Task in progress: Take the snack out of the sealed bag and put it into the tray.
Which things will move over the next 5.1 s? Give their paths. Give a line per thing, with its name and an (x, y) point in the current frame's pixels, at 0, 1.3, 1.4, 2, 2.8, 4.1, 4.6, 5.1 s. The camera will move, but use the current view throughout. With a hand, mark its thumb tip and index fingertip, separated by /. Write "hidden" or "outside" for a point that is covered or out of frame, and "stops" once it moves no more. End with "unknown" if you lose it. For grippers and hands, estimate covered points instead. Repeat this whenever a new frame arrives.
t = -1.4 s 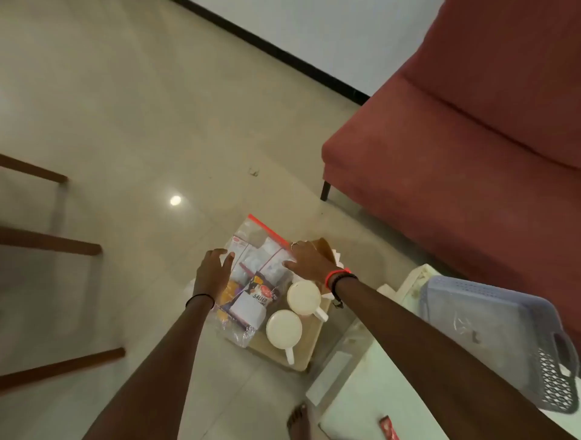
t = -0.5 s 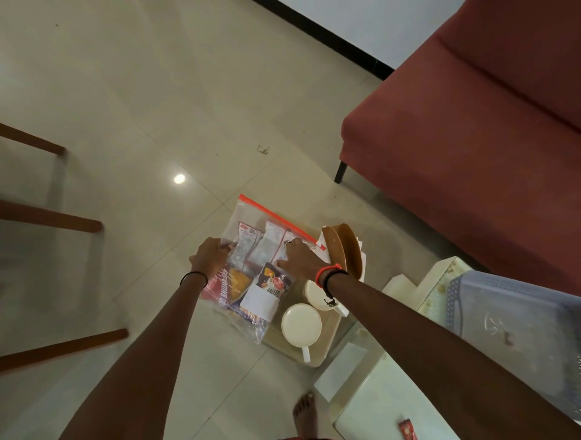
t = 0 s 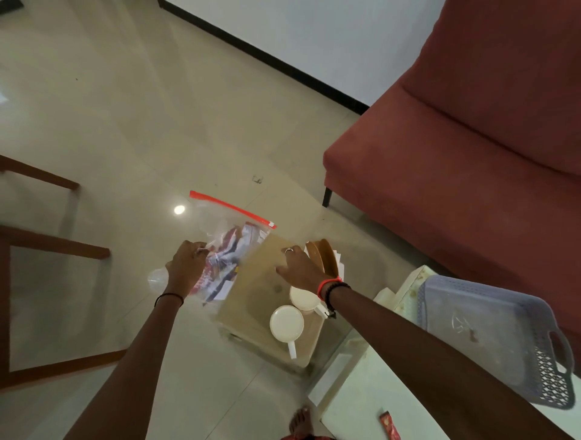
clear zip bag with orange seal: (224, 249) outside outside outside outside outside outside outside
left hand: (207, 248)/(209, 253) (569, 415)/(539, 374) outside/(576, 369) outside outside outside outside outside
right hand: (279, 266)/(285, 251) outside outside outside outside outside outside outside

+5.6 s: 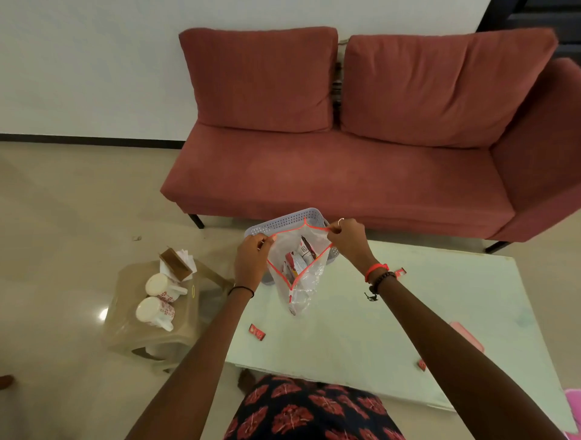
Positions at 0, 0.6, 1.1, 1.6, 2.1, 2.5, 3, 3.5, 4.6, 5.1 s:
clear zip bag with orange seal: (299, 266) (282, 255) (279, 235) (271, 228) (263, 212) (261, 212) (260, 213) (256, 218) (262, 266) (266, 257)
yellow and maroon snack packet: hidden hidden (275, 246) (277, 209) (318, 184) (323, 235) (330, 244) stops
white snack packet with black trim: hidden hidden hidden hidden (261, 205) (264, 207) (261, 208) (258, 212) hidden (271, 245)
left hand: (272, 236)/(269, 251) (265, 231)/(263, 242) (261, 215)/(262, 221) (257, 198)/(255, 210) (247, 187)/(247, 198) (247, 190)/(247, 198) (246, 193)/(245, 201) (242, 199)/(242, 207) (255, 241)/(253, 247) (253, 233)/(251, 241)
right hand: (337, 233)/(334, 237) (269, 256)/(275, 257) (279, 236)/(279, 238) (274, 195)/(281, 198) (320, 177)/(321, 176) (327, 230)/(326, 230) (337, 242)/(336, 242) (336, 236)/(342, 233) unknown

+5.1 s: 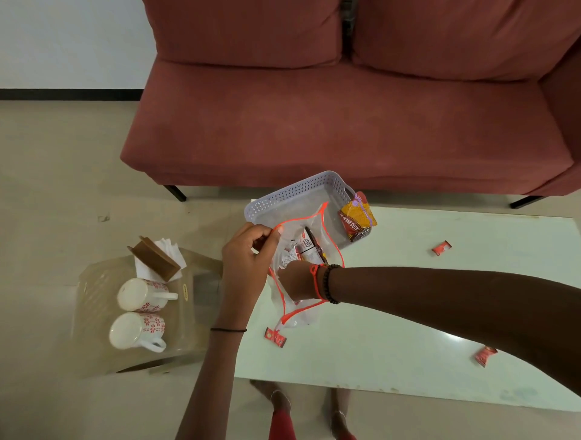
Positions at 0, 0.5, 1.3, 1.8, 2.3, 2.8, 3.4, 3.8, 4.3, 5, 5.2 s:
clear zip bag with orange seal: (302, 268) (302, 279) (266, 221) (265, 204) (265, 185) (271, 192) (282, 204) (315, 229) (379, 244) (339, 251) (332, 245)
white snack packet with red trim: hidden hidden (331, 153) (345, 177) (341, 190) (340, 192) (340, 181) stops
white snack packet with red and yellow trim: hidden hidden (268, 229) (265, 217) (271, 192) (274, 200) (281, 210) (312, 233) (320, 231) (332, 229) (350, 204)
white snack packet with black trim: (309, 246) (294, 230) (275, 209) (271, 200) (275, 174) (279, 182) (286, 192) hidden hidden hidden (336, 245)
left hand: (277, 229)/(274, 241) (279, 231)/(274, 238) (240, 188)/(241, 198) (240, 174)/(243, 183) (240, 159)/(244, 169) (246, 166)/(250, 173) (259, 178)/(262, 187) (291, 194)/(289, 203) (346, 225)/(344, 231) (303, 207)/(300, 219) (295, 201)/(290, 213)

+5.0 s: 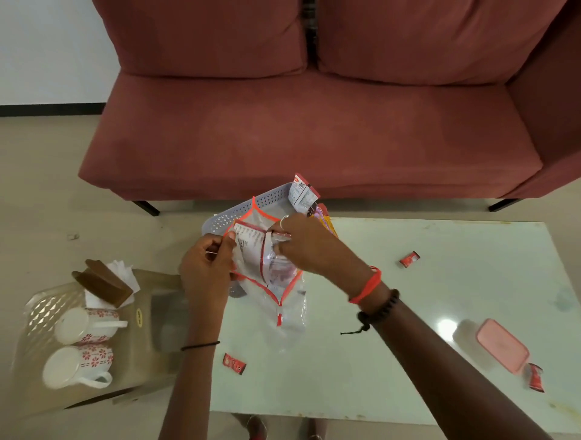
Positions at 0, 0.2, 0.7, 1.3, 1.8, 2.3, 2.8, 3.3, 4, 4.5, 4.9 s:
clear zip bag with orange seal: (272, 277) (264, 272) (228, 252) (204, 252) (198, 249) (198, 255) (224, 274) (277, 287) (244, 261) (195, 241) (180, 233)
white snack packet with red and yellow trim: (261, 254) (267, 230) (330, 163) (306, 238) stops
white snack packet with black trim: hidden (269, 271) (232, 264) (222, 256) (209, 255) (209, 263) (230, 272) (234, 258) (240, 240) (236, 148) (286, 185)
left hand: (228, 231)/(229, 243) (217, 225)/(218, 237) (192, 216)/(197, 230) (178, 220)/(182, 231) (173, 221)/(177, 232) (174, 230)/(178, 241) (200, 235)/(204, 248) (243, 244)/(242, 251) (196, 223)/(201, 236) (155, 202)/(162, 217) (138, 199)/(145, 209)
right hand: (279, 240)/(270, 231) (287, 223)/(271, 202) (347, 174)/(347, 161) (313, 244)/(317, 241) (312, 242)/(317, 241) (310, 229)/(322, 228) (221, 252)/(227, 254) (267, 256)/(269, 259) (236, 242)/(247, 210) (233, 124)/(236, 132) (277, 171)/(292, 175)

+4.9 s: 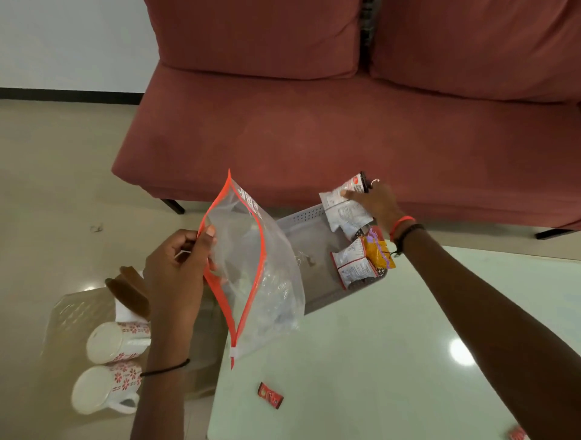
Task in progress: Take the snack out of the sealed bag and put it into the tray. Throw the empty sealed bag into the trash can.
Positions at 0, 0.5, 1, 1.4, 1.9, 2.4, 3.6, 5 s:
clear zip bag with orange seal: (252, 270) (237, 270) (228, 272) (236, 279) (268, 350) (338, 397) outside outside
white snack packet with black trim: (347, 206) (336, 227) stops
left hand: (208, 226)/(215, 240) (199, 231)/(204, 242) (194, 234)/(200, 245) (206, 239)/(212, 255) (265, 299)/(263, 308) (293, 340)/(292, 348) outside outside
right hand: (343, 192)/(357, 196) (331, 221)/(346, 217) (334, 219)/(348, 215) (330, 251)/(335, 218) (302, 299)/(308, 287) (409, 347)/(420, 345) outside outside

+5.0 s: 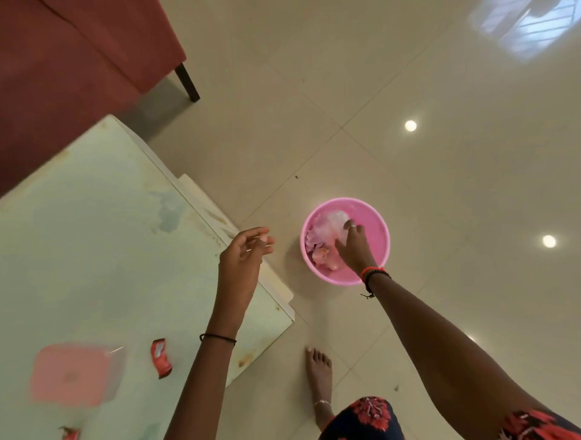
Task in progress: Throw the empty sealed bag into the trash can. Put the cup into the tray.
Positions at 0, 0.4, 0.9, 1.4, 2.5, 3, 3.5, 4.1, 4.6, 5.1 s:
clear zip bag with orange seal: (327, 236) (331, 247) (331, 247) hidden hidden hidden hidden hidden hidden hidden
left hand: (262, 238)/(269, 231) (228, 244)/(226, 231) outside unknown
right hand: (337, 244)/(345, 227) (336, 245)/(347, 225) (186, 311)/(217, 263) outside unknown

